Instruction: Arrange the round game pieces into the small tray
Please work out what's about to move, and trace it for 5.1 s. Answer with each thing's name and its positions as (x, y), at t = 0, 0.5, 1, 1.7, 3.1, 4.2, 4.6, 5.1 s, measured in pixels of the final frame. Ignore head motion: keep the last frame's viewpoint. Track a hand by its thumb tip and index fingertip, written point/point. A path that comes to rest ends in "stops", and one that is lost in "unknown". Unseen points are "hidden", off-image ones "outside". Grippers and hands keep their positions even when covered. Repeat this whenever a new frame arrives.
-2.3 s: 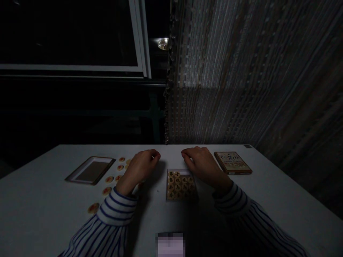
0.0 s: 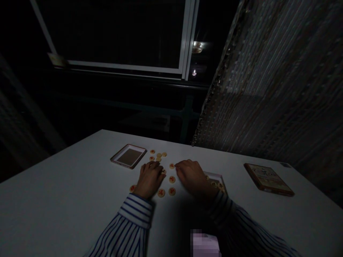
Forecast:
round wooden piece with black character: (163, 171) (163, 172) (163, 167) (170, 164) (205, 172) (206, 182) (207, 179) (206, 178)
left hand: (165, 174)/(164, 170) (164, 174)/(164, 171) (165, 170)/(165, 164) (171, 168)/(170, 162) (205, 177)/(204, 169) (206, 186)/(206, 177) (207, 187)/(204, 175) (206, 182)/(203, 176)
right hand: (178, 169)/(175, 168) (178, 171)/(175, 170) (179, 169)/(175, 169) (186, 162)/(182, 160) (217, 170)/(210, 169) (211, 179)/(206, 179) (211, 177)/(206, 176) (210, 177)/(205, 176)

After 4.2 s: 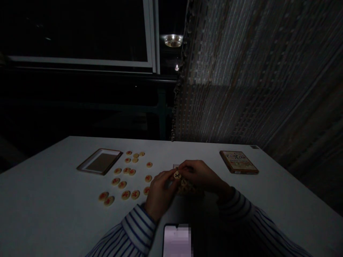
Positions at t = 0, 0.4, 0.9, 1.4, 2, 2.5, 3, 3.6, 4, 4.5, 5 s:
left hand: (178, 179)/(179, 170) (178, 180)/(177, 168) (177, 175)/(176, 170) (176, 175)/(175, 170) (175, 175)/(176, 170) (175, 175)/(178, 169) (175, 173)/(177, 168) (175, 173)/(175, 168) (175, 174)/(176, 169) (176, 175)/(175, 170) (172, 173)/(173, 169)
right hand: (181, 172)/(177, 172) (182, 169)/(178, 170) (181, 170)/(177, 169) (181, 171)/(177, 170) (181, 170)/(177, 170) (181, 172)/(176, 171) (180, 172)/(176, 171) (179, 171)/(176, 169) (177, 174)/(175, 171) (179, 172)/(175, 171) (176, 177)/(174, 169)

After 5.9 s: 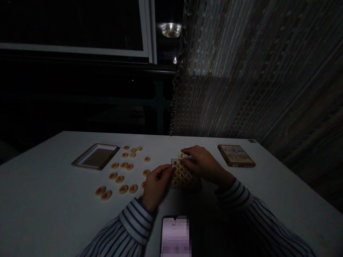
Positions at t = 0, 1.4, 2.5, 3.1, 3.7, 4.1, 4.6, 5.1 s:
left hand: (173, 169)/(174, 167) (173, 176)/(176, 171) (173, 177)/(178, 173) stops
right hand: (184, 161)/(181, 152) (189, 164)/(189, 161) (189, 164)/(190, 164) stops

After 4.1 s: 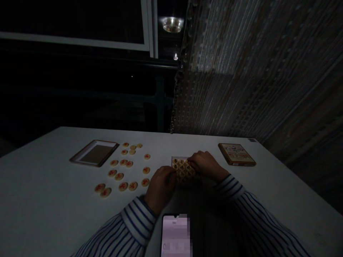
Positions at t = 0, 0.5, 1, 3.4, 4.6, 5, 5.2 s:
left hand: (174, 175)/(178, 172) (174, 175)/(178, 172) (174, 175)/(178, 172) (174, 185)/(179, 172) (174, 185)/(179, 171) (177, 182)/(179, 171) (177, 180)/(178, 169)
right hand: (190, 163)/(192, 165) (190, 163)/(191, 164) (190, 163)/(191, 164) (200, 188)/(194, 174) (201, 186)/(194, 175) (199, 184)/(197, 170) (201, 181)/(200, 168)

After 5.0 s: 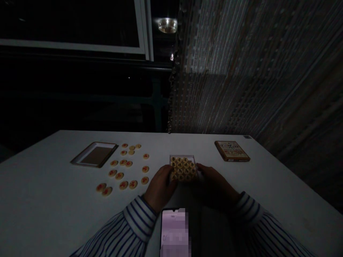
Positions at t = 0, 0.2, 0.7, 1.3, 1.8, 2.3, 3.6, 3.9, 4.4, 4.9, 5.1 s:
left hand: (175, 179)/(176, 168) (175, 177)/(176, 167) (161, 167)/(161, 159) (115, 151)/(116, 146) (114, 153)/(117, 149) (113, 154)/(117, 148) (126, 150)/(128, 146) (127, 151)/(130, 150) (128, 153)/(128, 156) (126, 149)/(126, 150) (121, 142)/(123, 140)
right hand: (197, 180)/(194, 167) (198, 177)/(197, 165) (205, 165)/(202, 160) (170, 148)/(168, 147) (135, 151)/(135, 150) (127, 155)/(133, 153) (129, 146)/(129, 151) (131, 147)/(131, 151) (142, 143)/(141, 146) (141, 145)/(140, 144) (138, 146)/(138, 144)

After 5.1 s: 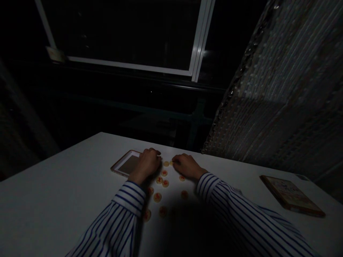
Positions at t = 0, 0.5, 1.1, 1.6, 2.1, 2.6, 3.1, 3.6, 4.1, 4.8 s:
round wooden piece with black character: (166, 163) (165, 164) (169, 154) (169, 154) (169, 152) (170, 152) (193, 172) (220, 194) (234, 204) (241, 216)
left hand: (160, 156)/(160, 154) (160, 157)/(161, 153) (160, 155)/(162, 149) (172, 156)/(169, 149) (171, 155)/(170, 150) (173, 154)/(172, 149) (196, 176)/(195, 168) (226, 201)/(224, 192) (237, 211)/(234, 198) (246, 224)/(242, 210)
right hand: (175, 164)/(173, 161) (167, 165)/(167, 166) (171, 153)/(167, 156) (171, 152)/(168, 156) (176, 148)/(172, 153) (195, 150)/(189, 155) (226, 170)/(215, 172) (254, 193)/(238, 191) (253, 207)/(243, 201) (253, 223)/(245, 213)

